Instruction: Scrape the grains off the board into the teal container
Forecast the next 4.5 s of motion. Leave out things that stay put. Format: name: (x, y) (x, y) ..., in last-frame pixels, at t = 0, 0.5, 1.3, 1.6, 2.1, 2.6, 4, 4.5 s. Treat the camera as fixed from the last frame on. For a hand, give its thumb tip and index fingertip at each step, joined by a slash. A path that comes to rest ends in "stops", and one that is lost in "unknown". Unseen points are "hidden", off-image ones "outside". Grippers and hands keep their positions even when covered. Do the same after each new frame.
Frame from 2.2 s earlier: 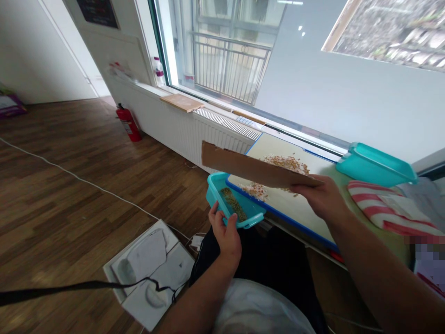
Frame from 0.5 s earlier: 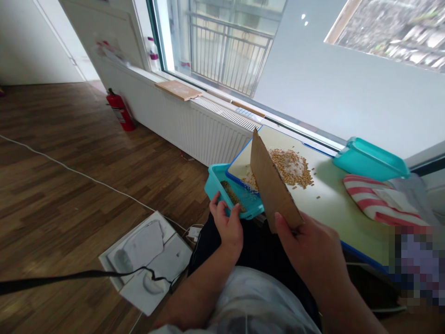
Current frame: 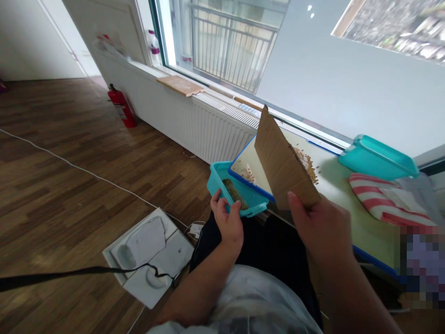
brown cardboard piece: (284, 162) (256, 165) (259, 178) (272, 180) (271, 188) (272, 189) (292, 200) (298, 207)
left hand: (235, 202)/(234, 208) (232, 199)/(231, 205) (230, 198)/(228, 203) (229, 198)/(228, 203) (229, 199)/(228, 204) (228, 198)/(227, 204) (227, 198)/(225, 203) (234, 202)/(232, 208)
right hand: (291, 194)/(291, 200) (280, 187)/(271, 176) (297, 207)/(287, 191) (305, 208)/(297, 192) (311, 219)/(299, 202) (313, 221)/(301, 204) (329, 232)/(316, 214) (335, 243)/(321, 224)

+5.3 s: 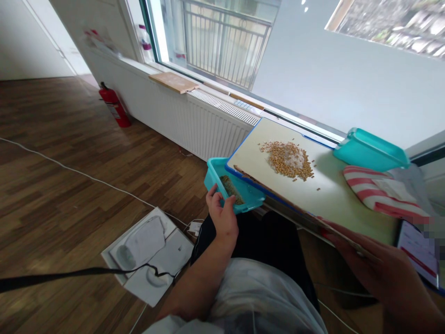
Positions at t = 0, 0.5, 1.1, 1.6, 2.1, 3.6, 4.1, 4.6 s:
brown cardboard piece: (296, 208) (313, 212) (321, 219) (319, 224) (312, 214) hidden (354, 131) (345, 136)
teal container with grains: (233, 187) (233, 188) (233, 189) (233, 188) (229, 186) (233, 191) (220, 187) (227, 189)
left hand: (230, 196)/(228, 202) (230, 196)/(228, 202) (231, 197)/(229, 202) (231, 197)/(228, 202) (230, 196)/(229, 201) (222, 193)/(219, 193) (209, 195)/(205, 192) (212, 198)/(209, 194)
right hand: (338, 244)/(322, 222) (354, 252)/(339, 227) (361, 262)/(348, 233) (355, 255)/(343, 230) (350, 250)/(334, 229) unknown

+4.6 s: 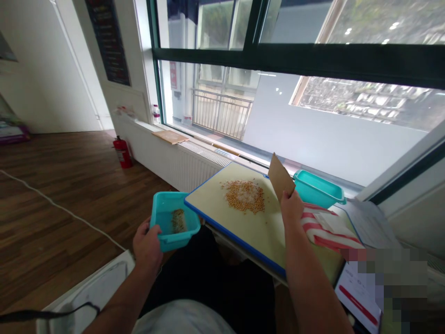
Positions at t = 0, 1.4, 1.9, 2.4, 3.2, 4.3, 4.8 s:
brown cardboard piece: (280, 176) (250, 170) (243, 172) (241, 174) (241, 179) (235, 182) (234, 186)
teal container with grains: (175, 220) (163, 216) (169, 216) (173, 219) (185, 224) (192, 227) (192, 228)
left hand: (156, 227)/(156, 224) (148, 231)/(146, 225) (151, 230)/(151, 222) (155, 231)/(154, 228) (167, 235)/(167, 233) (182, 240)/(184, 243) (184, 244)/(187, 244)
right hand: (285, 191)/(290, 191) (262, 181)/(260, 180) (260, 181)/(258, 180) (258, 182)/(255, 179) (256, 184)/(252, 181) (249, 186)/(249, 184) (247, 187)/(246, 186)

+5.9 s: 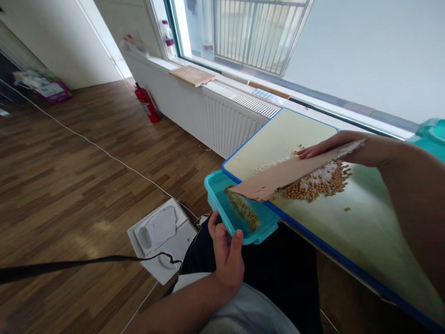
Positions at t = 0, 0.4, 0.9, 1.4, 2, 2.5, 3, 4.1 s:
brown cardboard piece: (296, 171) (290, 181) (298, 139) (288, 146) (277, 155) (284, 161) hidden (398, 189)
teal container with grains: (241, 209) (239, 208) (235, 203) (234, 201) (234, 204) (235, 204) (233, 207) (231, 204)
pile of mixed grains: (314, 183) (318, 186) (306, 174) (306, 174) (301, 179) (299, 182) (304, 179) (304, 179)
left hand: (235, 230)/(236, 231) (236, 230)/(236, 231) (229, 220)/(231, 224) (224, 216)/(227, 216) (228, 221)/(231, 226) (231, 221)/(232, 226) (237, 223)/(234, 227) (241, 222)/(236, 226)
right hand: (322, 160)/(306, 156) (321, 165)/(304, 160) (325, 141)/(317, 135) unknown

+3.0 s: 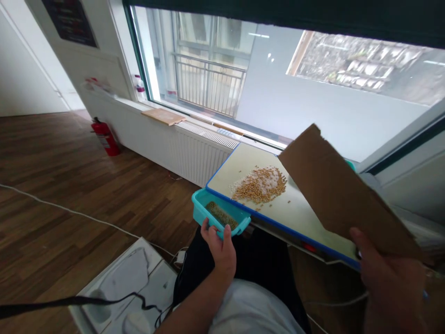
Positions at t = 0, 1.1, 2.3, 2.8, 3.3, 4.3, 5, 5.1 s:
brown cardboard piece: hidden (303, 183) (296, 185) (270, 185) (260, 184) (252, 183) (249, 184) (247, 183)

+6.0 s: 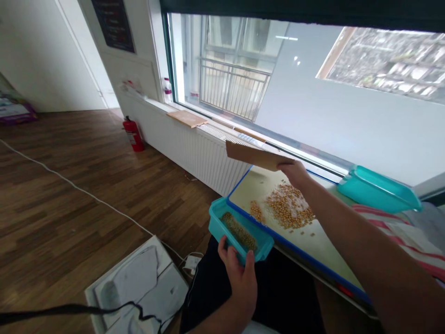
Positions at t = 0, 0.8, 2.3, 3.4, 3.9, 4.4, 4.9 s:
brown cardboard piece: (259, 157) (252, 193) (261, 206) (272, 208) (267, 210) (291, 179) (275, 160)
pile of mixed grains: (289, 206) (290, 210) (301, 203) (300, 208) stops
right hand: (276, 166)/(277, 164) (274, 200)/(268, 192) (291, 225)/(287, 219) (298, 240)/(289, 239) (293, 244)/(284, 241) (312, 208)/(308, 197) (296, 170)/(293, 167)

